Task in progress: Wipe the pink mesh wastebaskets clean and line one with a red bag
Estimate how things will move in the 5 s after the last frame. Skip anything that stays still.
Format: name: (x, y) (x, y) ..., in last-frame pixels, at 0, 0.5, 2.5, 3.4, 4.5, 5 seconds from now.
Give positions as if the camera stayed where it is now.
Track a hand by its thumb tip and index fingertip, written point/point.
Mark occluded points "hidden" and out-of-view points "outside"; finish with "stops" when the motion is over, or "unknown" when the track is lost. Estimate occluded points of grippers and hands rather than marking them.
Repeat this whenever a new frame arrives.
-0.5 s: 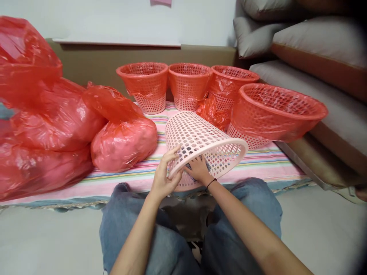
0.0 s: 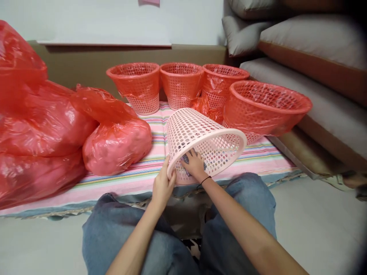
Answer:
purple-gray cleaning cloth: (189, 158) (198, 156) (193, 167) stops
left hand: (173, 171)/(170, 158) (168, 163)/(165, 148) (163, 166)/(161, 153) stops
right hand: (182, 161)/(184, 150) (195, 157)/(193, 147) unknown

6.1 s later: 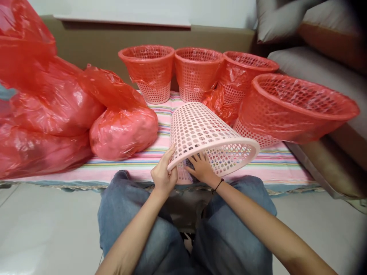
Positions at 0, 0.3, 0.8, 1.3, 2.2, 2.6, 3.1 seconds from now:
purple-gray cleaning cloth: (193, 158) (198, 160) (193, 150) (188, 134) (187, 174) (186, 171) (195, 146)
left hand: (170, 164)/(176, 149) (170, 163)/(174, 147) (172, 149)/(177, 134) (167, 150)/(172, 136) (166, 154)/(170, 139) (165, 154)/(168, 140) (169, 158)/(174, 141)
right hand: (185, 167)/(185, 154) (189, 165)/(187, 153) (189, 145)/(190, 133) (181, 136)/(184, 126) (188, 184)/(181, 169) (185, 189)/(180, 167) (184, 139)/(184, 131)

